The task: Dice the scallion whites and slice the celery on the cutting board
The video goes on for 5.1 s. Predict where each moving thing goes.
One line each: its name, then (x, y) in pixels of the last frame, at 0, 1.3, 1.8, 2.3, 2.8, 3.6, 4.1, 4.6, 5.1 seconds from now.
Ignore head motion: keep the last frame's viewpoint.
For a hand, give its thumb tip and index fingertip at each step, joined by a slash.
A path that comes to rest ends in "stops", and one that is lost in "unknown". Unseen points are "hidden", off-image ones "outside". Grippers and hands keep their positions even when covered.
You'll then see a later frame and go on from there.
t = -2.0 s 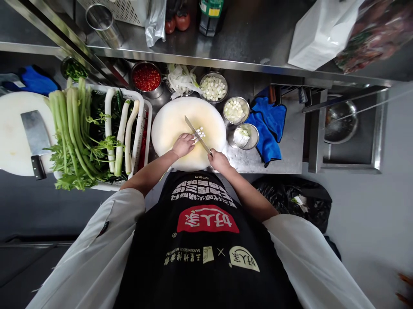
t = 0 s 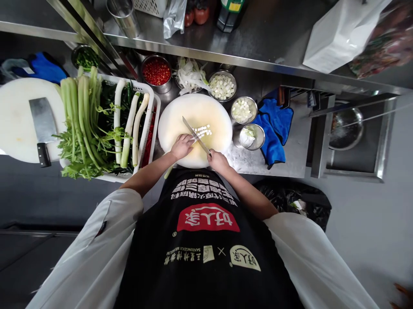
steel cleaver with black handle: (197, 136) (204, 135) (204, 138) (205, 142) (200, 137) (204, 147) (194, 138) (200, 147) (200, 149)
left hand: (192, 146)/(195, 143) (194, 139)/(199, 137) (195, 138)/(198, 138) (192, 139)/(196, 138) (190, 140)/(192, 140) (188, 141)/(191, 141) (189, 140)/(191, 141) (186, 142)/(189, 142) (186, 143)/(187, 143)
right hand: (207, 155)/(208, 155) (213, 154)/(214, 155) (213, 158)/(214, 158) (217, 161)/(218, 160) (210, 156)/(210, 156) (213, 166)/(214, 165) (204, 159)/(205, 158) (213, 167)/(213, 166) (210, 167)/(210, 166)

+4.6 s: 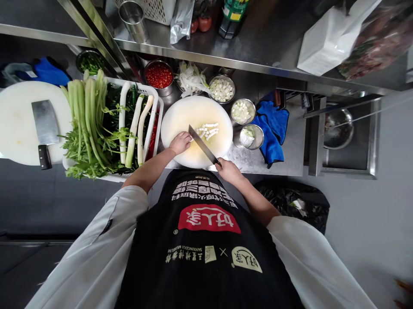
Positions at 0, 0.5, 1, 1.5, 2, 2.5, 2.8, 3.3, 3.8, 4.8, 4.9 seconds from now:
steel cleaver with black handle: (204, 147) (203, 148) (194, 139) (199, 148) (193, 143) (193, 146) (190, 144) (200, 145) (193, 141) (198, 150) (198, 149)
bunch of scallion white strips: (192, 138) (190, 139) (189, 140) (186, 140) (186, 142) (184, 143) (182, 144) (187, 141) (187, 142) stops
left hand: (189, 142)/(192, 142) (189, 143)/(190, 143) (189, 142)/(191, 143) (186, 141)/(188, 143) (185, 146)/(187, 144) (184, 144)/(186, 145) (181, 148)/(184, 146) (187, 145)/(189, 144) (186, 145)/(189, 145) (184, 147)/(185, 148) (183, 147)/(184, 148)
right hand: (217, 165)/(217, 165) (214, 166)/(214, 166) (203, 159)/(204, 159) (212, 168)/(213, 167) (203, 162)/(204, 162) (202, 164)/(203, 164) (201, 162)/(202, 162) (210, 164)/(211, 162) (204, 161)/(205, 161) (208, 168)/(209, 168) (210, 168)/(211, 168)

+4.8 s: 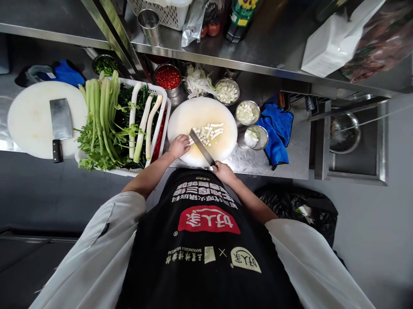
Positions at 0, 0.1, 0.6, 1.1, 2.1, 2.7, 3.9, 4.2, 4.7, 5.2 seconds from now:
steel cleaver with black handle: (203, 149) (203, 147) (197, 145) (202, 146) (195, 142) (199, 148) (197, 148) (196, 150) (193, 147) (211, 137)
right hand: (213, 166)/(213, 166) (215, 166)/(215, 166) (208, 163)/(209, 163) (214, 166)/(215, 165) (207, 162)/(207, 162) (210, 166)/(211, 166) (209, 167)/(209, 167) (209, 168)/(210, 167) (204, 165)/(205, 164) (218, 158)/(221, 162)

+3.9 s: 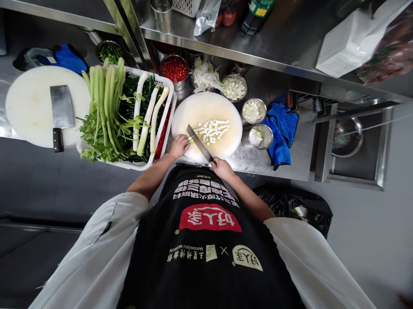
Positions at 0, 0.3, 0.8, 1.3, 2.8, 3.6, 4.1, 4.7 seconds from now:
steel cleaver with black handle: (201, 144) (200, 145) (197, 143) (216, 133) (238, 135) (239, 134) (243, 145) (233, 140)
pile of diced scallion whites: (212, 131) (212, 131) (212, 131) (212, 131) (212, 131) (212, 131) (213, 129) (222, 129)
left hand: (189, 144)/(189, 145) (190, 143)/(191, 143) (190, 145)/(191, 140) (185, 144)/(188, 140) (196, 125)/(194, 121) (201, 143)/(199, 128) (220, 145)/(222, 129) (230, 131)/(229, 123)
right hand: (211, 164)/(212, 164) (212, 165)/(213, 164) (207, 161)/(208, 161) (222, 155)/(225, 159) (240, 155)/(239, 156) (240, 154)/(239, 155) (244, 156)/(247, 164) (234, 153)/(234, 158)

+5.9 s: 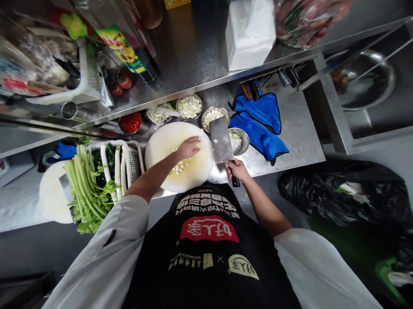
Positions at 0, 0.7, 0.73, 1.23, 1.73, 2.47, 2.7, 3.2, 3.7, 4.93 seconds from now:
steel cleaver with black handle: (222, 142) (218, 156) (218, 157) (217, 157) (223, 145) (213, 159) (207, 159) (208, 163) (230, 138) (192, 156)
left hand: (199, 148)/(201, 142) (202, 140)/(205, 138) (202, 138)/(205, 136) (203, 132)/(205, 130) unknown
right hand: (223, 160)/(230, 164) (221, 176)/(227, 180) (221, 176)/(227, 180) (222, 175)/(227, 179) (225, 165)/(229, 169) (222, 178)/(229, 180) (211, 178)/(218, 180) (210, 181)/(217, 183) (227, 160)/(233, 165) (195, 174)/(203, 174)

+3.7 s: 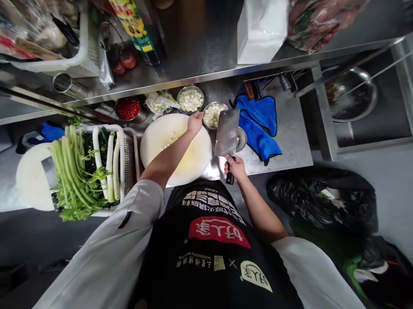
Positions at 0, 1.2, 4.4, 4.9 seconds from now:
steel cleaver with black handle: (228, 134) (184, 150) (188, 144) (188, 144)
left hand: (203, 112)/(206, 114) (181, 149)/(170, 137) (181, 219)/(182, 226) (182, 218)/(182, 221)
right hand: (224, 153)/(229, 160) (190, 167)/(198, 167) unknown

